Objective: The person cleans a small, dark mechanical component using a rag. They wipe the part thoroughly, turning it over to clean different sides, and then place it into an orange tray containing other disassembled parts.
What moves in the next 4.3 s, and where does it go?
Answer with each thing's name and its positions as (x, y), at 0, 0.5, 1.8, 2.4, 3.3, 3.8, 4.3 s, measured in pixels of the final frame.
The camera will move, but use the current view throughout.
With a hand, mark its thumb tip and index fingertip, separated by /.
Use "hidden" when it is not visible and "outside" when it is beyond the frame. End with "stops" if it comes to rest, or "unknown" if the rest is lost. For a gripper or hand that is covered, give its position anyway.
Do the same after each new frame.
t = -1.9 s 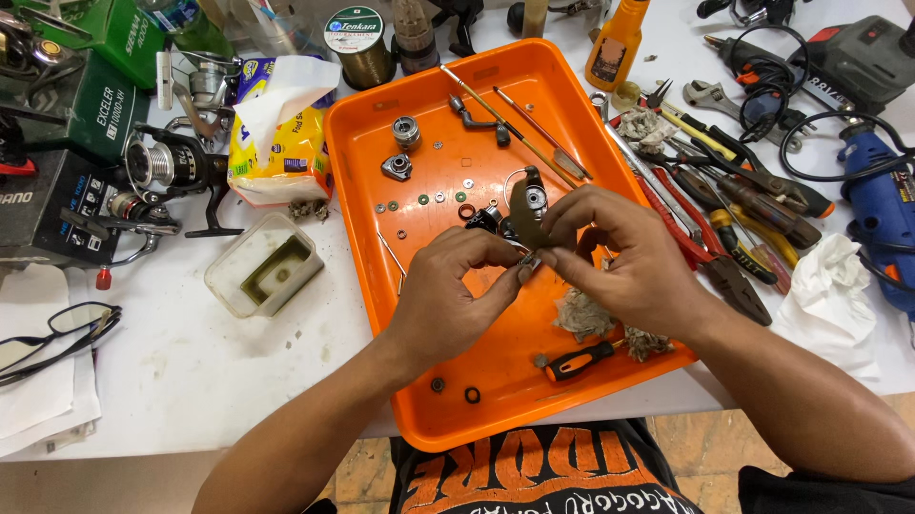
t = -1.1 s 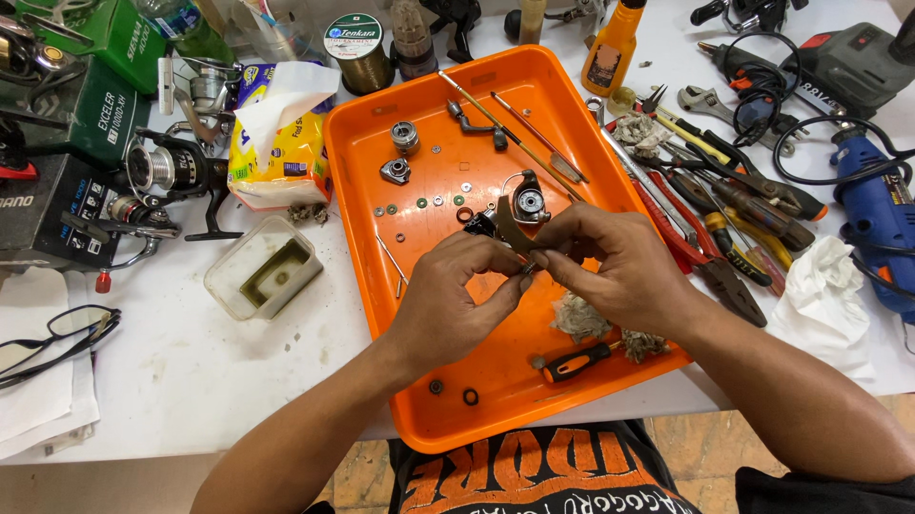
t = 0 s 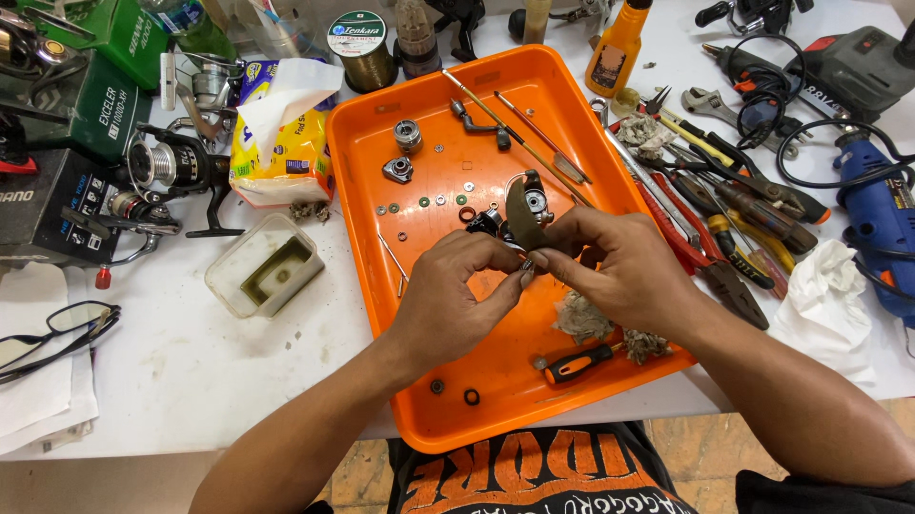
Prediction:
right hand: (542, 253)/(537, 246) (551, 242)/(546, 229) (541, 263)/(549, 257) (540, 263)/(550, 257) (544, 257)/(551, 251) (562, 253)/(565, 246) (541, 258)/(550, 250)

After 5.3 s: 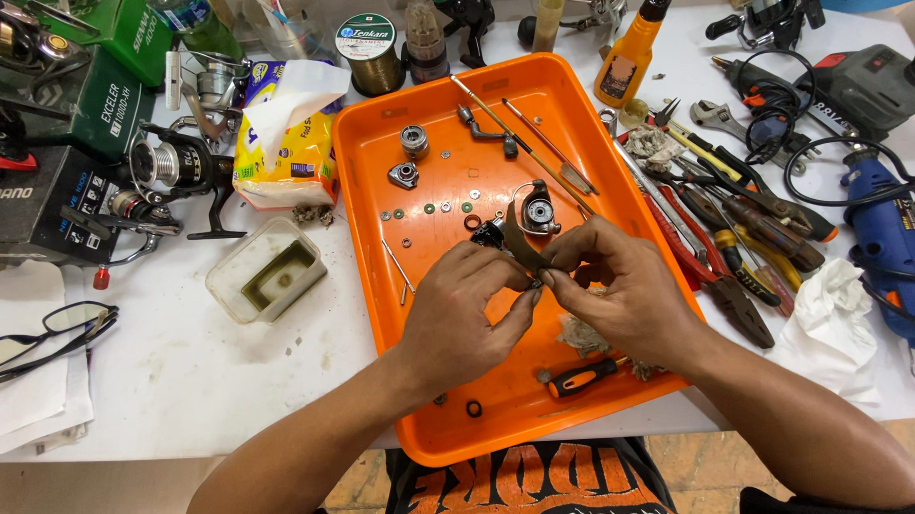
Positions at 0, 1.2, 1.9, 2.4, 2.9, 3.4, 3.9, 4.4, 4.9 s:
dark sandpaper strip: (520, 244) (536, 231) (522, 251) (521, 254) (525, 250) (528, 250) (527, 250) (531, 254) (539, 229)
right hand: (549, 272)/(558, 268) (553, 269)/(564, 254) (554, 278)/(545, 268) (550, 278)/(543, 271) (551, 277)/(547, 269) (550, 277)/(547, 269) (553, 279)/(547, 271) (556, 276)/(551, 268) (570, 257)/(561, 252)

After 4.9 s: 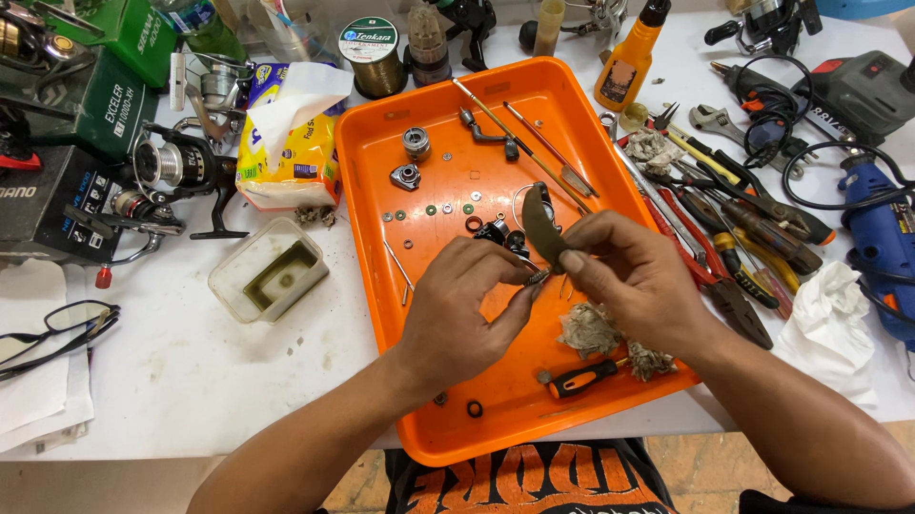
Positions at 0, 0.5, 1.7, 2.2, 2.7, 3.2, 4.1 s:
dark sandpaper strip: (540, 230) (540, 236) (550, 232) (550, 235) (531, 243) (536, 247) (527, 243)
right hand: (571, 258)/(563, 253) (565, 271)/(568, 255) (553, 275)/(545, 269) (557, 277)/(551, 271) (553, 278)/(545, 255) (546, 263)/(544, 271) (546, 264)/(542, 267)

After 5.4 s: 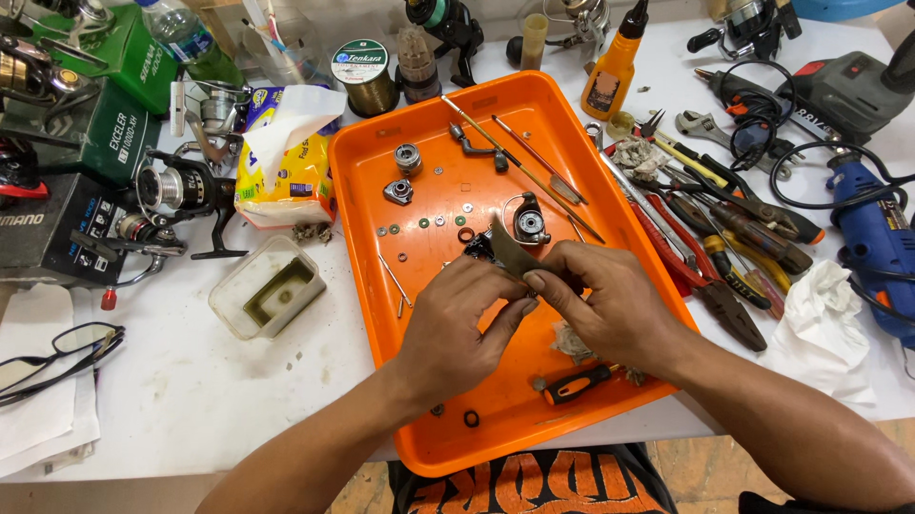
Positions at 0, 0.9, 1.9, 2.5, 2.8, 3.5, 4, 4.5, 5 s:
dark sandpaper strip: (512, 253) (515, 249) (540, 233) (533, 234) (534, 235) (541, 236) (557, 235) (538, 259) (530, 254)
small metal reel part: (530, 296) (532, 288) (529, 280) (524, 281) (524, 279) (522, 279) (526, 280) (525, 282) (527, 291)
right hand: (532, 268)/(538, 288) (540, 265)/(540, 275) (550, 269)/(545, 253) (538, 265)/(531, 268) (541, 267)/(533, 273) (538, 273)/(532, 264) (541, 264)/(531, 275) (545, 284)/(546, 267) (542, 287)/(535, 281)

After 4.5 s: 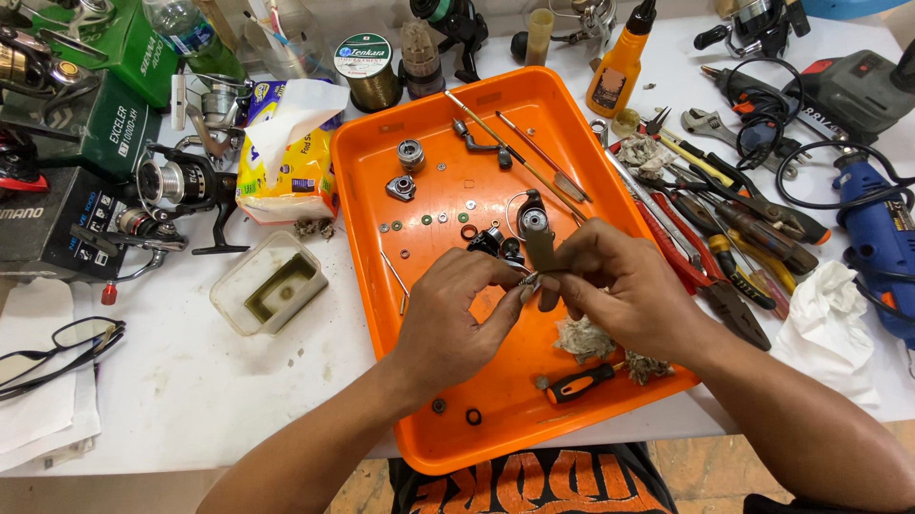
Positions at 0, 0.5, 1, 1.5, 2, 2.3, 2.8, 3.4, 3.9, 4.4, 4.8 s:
dark sandpaper strip: (542, 257) (533, 252) (524, 241) (526, 245) (530, 242) (529, 244) (531, 242) (515, 261) (518, 260) (519, 260) (524, 253)

